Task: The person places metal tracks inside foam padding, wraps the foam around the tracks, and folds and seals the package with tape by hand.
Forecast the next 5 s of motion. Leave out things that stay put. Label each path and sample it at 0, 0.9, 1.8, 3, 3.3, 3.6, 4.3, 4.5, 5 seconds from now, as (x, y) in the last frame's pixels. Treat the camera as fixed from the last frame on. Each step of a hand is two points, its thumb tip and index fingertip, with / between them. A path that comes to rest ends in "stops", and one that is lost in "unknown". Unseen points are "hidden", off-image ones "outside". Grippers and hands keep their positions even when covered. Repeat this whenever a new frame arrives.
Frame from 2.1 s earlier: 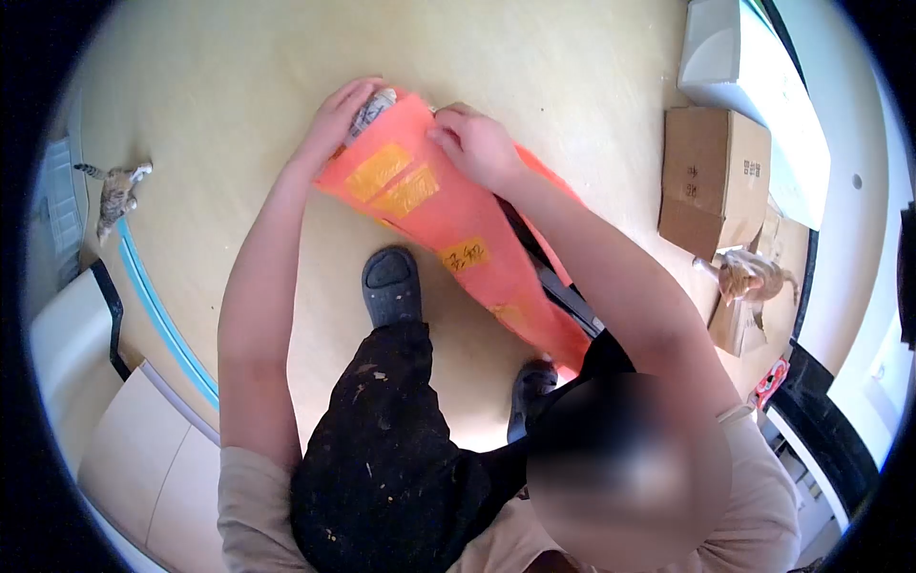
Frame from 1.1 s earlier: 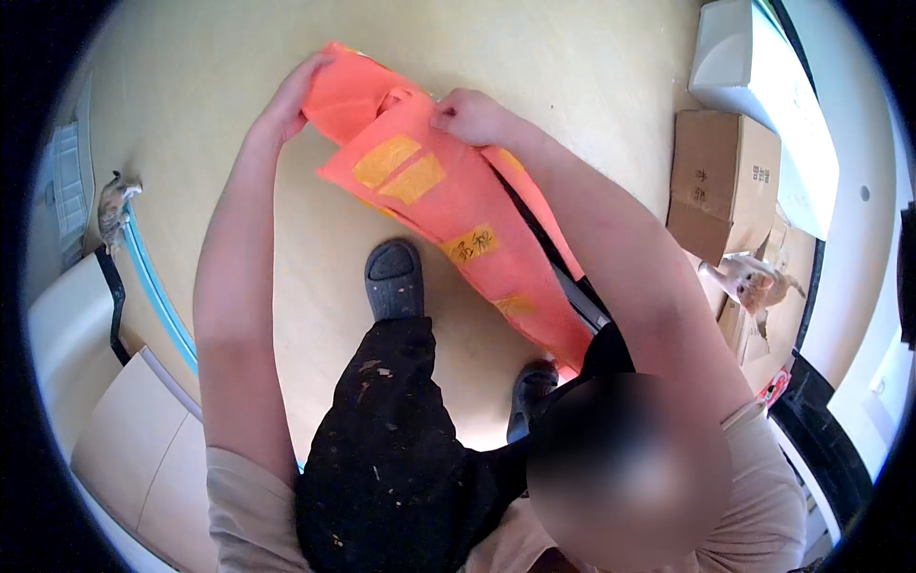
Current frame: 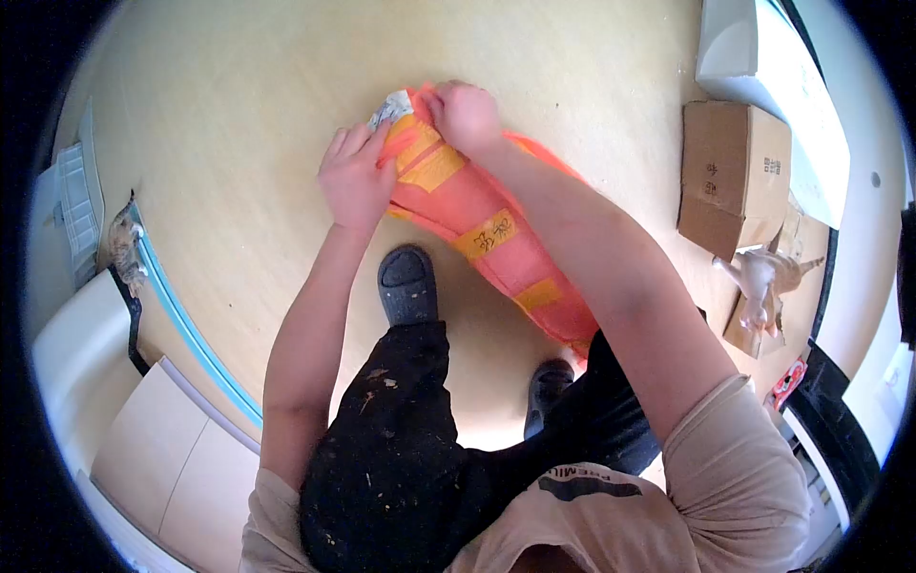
orange foam-wrapped bundle of metal tracks: (494, 226) (545, 250) (540, 269) (523, 259) (526, 251) (519, 246) (503, 232) (495, 221) (488, 232)
left hand: (386, 157)/(389, 122) (421, 161)/(457, 135) (456, 234)/(489, 170) (537, 219)/(541, 204) (533, 199)/(520, 176) (527, 194)/(518, 172) (511, 259)/(526, 193) (514, 232)/(514, 191) (502, 190)/(502, 169)
right hand: (425, 97)/(439, 103) (521, 153)/(523, 120) (553, 241)/(559, 191) (540, 243)/(540, 219) (550, 220)/(560, 222) (543, 211)/(557, 214) (546, 200)/(558, 202) (544, 208)/(554, 204) (503, 223)/(499, 203)

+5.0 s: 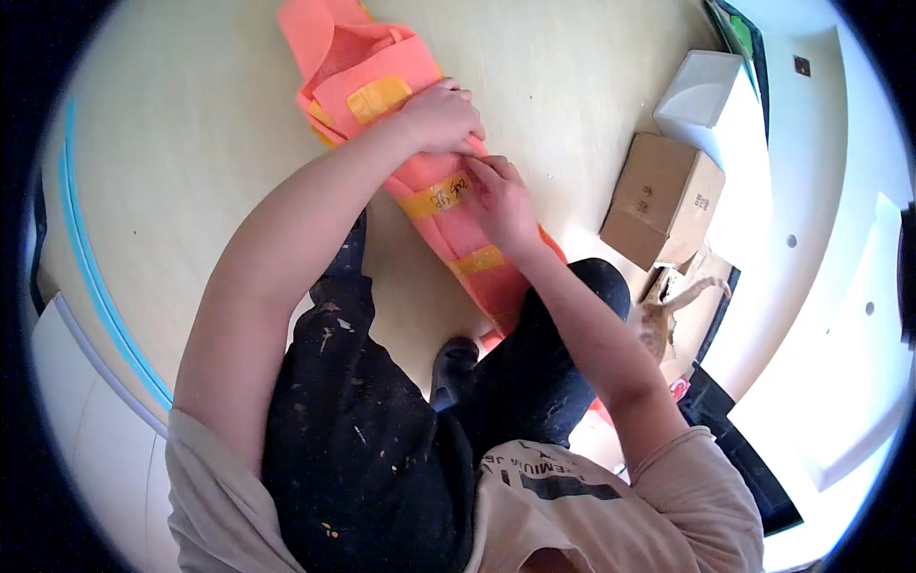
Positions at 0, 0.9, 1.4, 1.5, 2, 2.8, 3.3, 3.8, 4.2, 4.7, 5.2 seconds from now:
orange foam-wrapped bundle of metal tracks: (447, 193) (445, 199) (439, 196) (442, 192) (447, 193) (452, 210) (468, 221) (479, 216) (466, 214) (469, 221) (462, 217)
yellow tape strip: (378, 97) (378, 97) (378, 97) (378, 97) (367, 111) (547, 52) (535, 186) (537, 200) (490, 168) (497, 171) (486, 174)
left hand: (470, 157)/(473, 139) (470, 150)/(474, 139) (469, 146)/(472, 136) (470, 143)/(470, 134) (483, 126)/(489, 115) (477, 168)/(473, 148) (469, 182)/(476, 157) (488, 165)/(478, 146) (474, 152)/(473, 134) (486, 159)/(491, 160) (479, 153)/(479, 158)
right hand: (467, 188)/(470, 167) (468, 178)/(468, 168) (471, 169)/(475, 162) (471, 146)/(474, 138) (365, 98)/(351, 90) (566, 57)/(565, 53) (526, 171)/(532, 169) (538, 181)/(534, 181) (483, 168)/(501, 159) (487, 171)/(508, 160) (484, 176)/(488, 172)

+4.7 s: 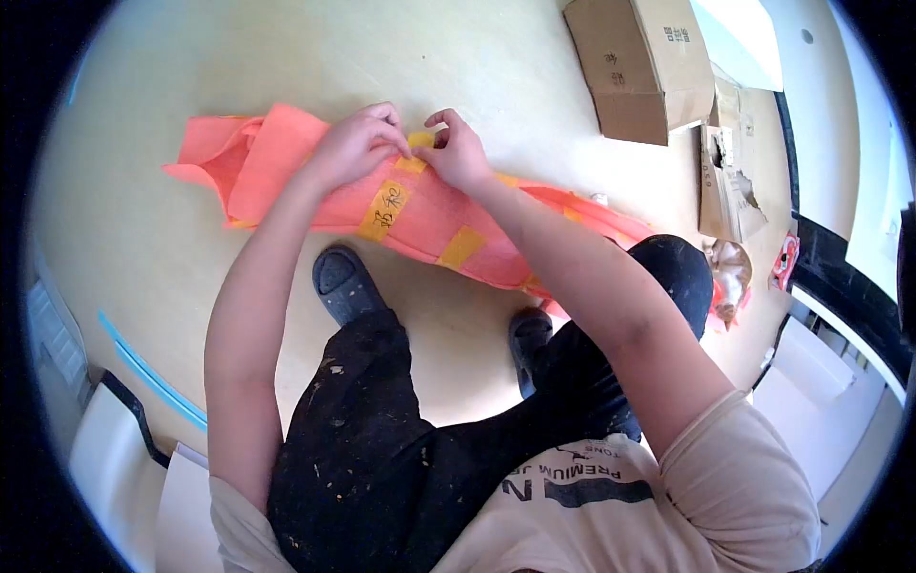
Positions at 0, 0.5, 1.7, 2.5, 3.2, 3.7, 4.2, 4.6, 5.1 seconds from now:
orange foam-wrapped bundle of metal tracks: (426, 212) (419, 212) (380, 215) (366, 222) (399, 218) (427, 213) (404, 244) (375, 249) (369, 245)
yellow tape strip: (415, 152) (407, 163) (410, 171) (391, 226) stops
yellow tape strip: hidden hidden (292, 199) (305, 179) (369, 67) (470, 119) (415, 186) (320, 179) (326, 192)
left hand: (395, 151)/(401, 147) (387, 150)/(391, 153) (287, 222)/(268, 202) (280, 172)/(289, 157) (307, 95)/(311, 61) (370, 223)/(382, 156) (370, 274)/(370, 214) (353, 270)/(352, 210) (262, 272)/(259, 253)
right hand: (416, 156)/(432, 130) (414, 163)/(421, 154) (393, 188)/(428, 169) (313, 177)/(292, 143) (372, 53)/(365, 64) (466, 111)/(464, 113) (413, 189)/(415, 183) (321, 163)/(309, 174) (327, 170)/(311, 180)

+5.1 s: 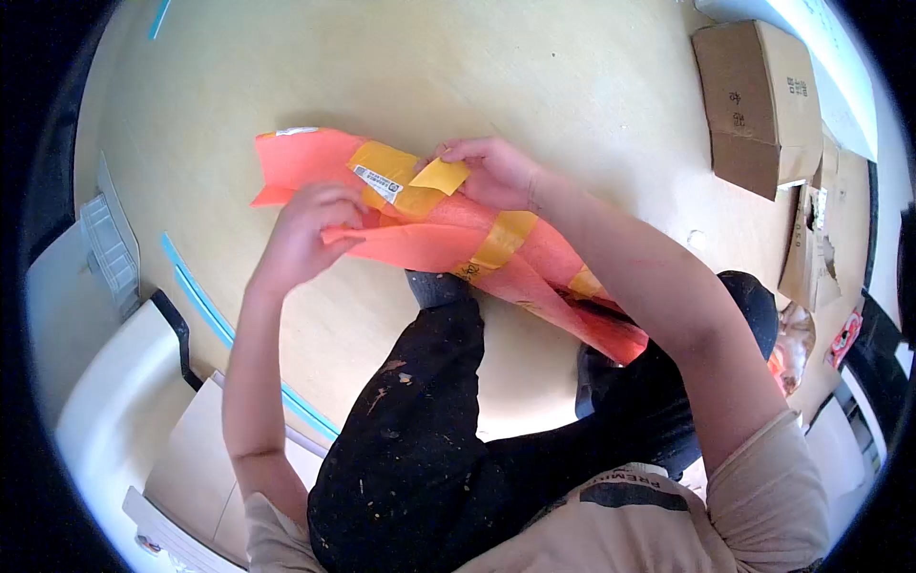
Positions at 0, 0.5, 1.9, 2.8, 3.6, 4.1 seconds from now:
orange foam-wrapped bundle of metal tracks: (479, 241) (471, 243) (466, 239) (439, 250) (428, 256) (429, 253)
yellow tape strip: (441, 175) (438, 177) (400, 166) (386, 175) stops
left hand: (356, 240)/(357, 221) (354, 256)/(354, 241) (410, 221)/(407, 180) (346, 229)/(313, 217) (344, 210)/(324, 199) (341, 205)/(321, 196)
right hand: (444, 151)/(425, 158) (443, 152)/(425, 163) (395, 160)/(421, 153) (433, 243)/(389, 168) (387, 208)/(355, 146) (383, 218)/(346, 181)

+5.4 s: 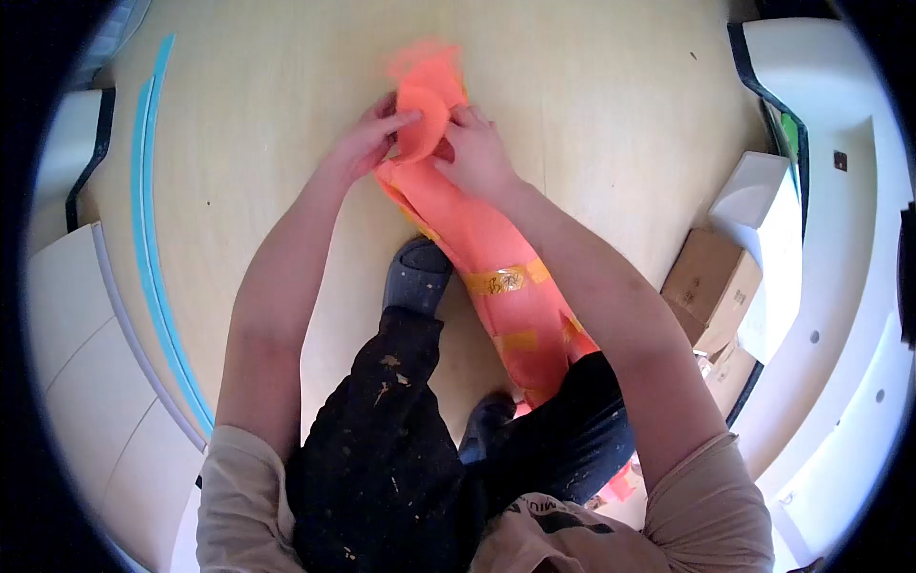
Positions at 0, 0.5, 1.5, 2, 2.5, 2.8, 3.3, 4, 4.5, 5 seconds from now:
orange foam-wrapped bundle of metal tracks: (494, 258) (491, 252) (491, 261) (495, 264) (490, 269) (498, 268) (503, 274) (510, 282) (508, 281) (498, 272)
left hand: (415, 112)/(413, 93) (421, 125)/(416, 101) (412, 186)/(424, 144) (416, 179)/(413, 147) (381, 129)/(368, 115) (368, 186)/(366, 171) (397, 163)/(399, 142) (433, 203)/(465, 173) (365, 202)/(373, 169) (362, 144)/(369, 141)
right hand: (440, 155)/(438, 133) (424, 70)/(432, 51) (459, 190)/(444, 162) (468, 184)/(469, 151) (450, 115)/(449, 99) (508, 132)/(498, 120) (462, 175)/(457, 160) (493, 159)/(490, 149) (486, 181)/(479, 149) (436, 151)/(440, 142)

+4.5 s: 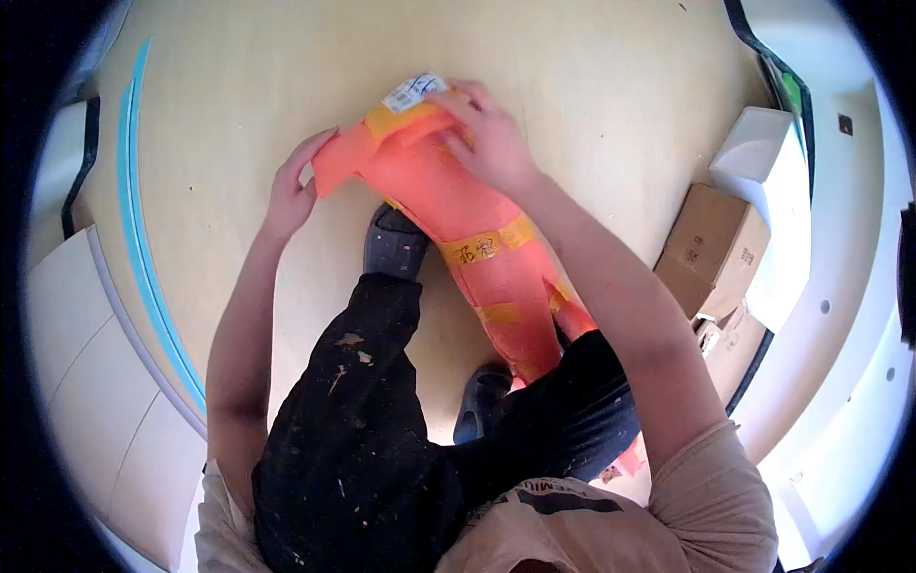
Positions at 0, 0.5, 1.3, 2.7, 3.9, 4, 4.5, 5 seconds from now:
orange foam-wrapped bundle of metal tracks: (479, 236) (472, 228) (470, 226) (469, 246) (484, 258) (483, 258) (475, 248) (479, 242)
left hand: (326, 166)/(332, 131) (319, 108)/(328, 105) (361, 78)/(352, 65) (364, 143)/(363, 128) (389, 142)/(395, 103) (398, 127)/(402, 96) (375, 104)/(376, 100) (376, 172)/(378, 164)
right hand: (447, 129)/(434, 96) (395, 105)/(400, 97) (371, 106)/(380, 93) (427, 165)/(401, 138) (447, 185)/(429, 164) (451, 190)/(434, 167) (408, 164)/(415, 98) (409, 173)/(406, 114)

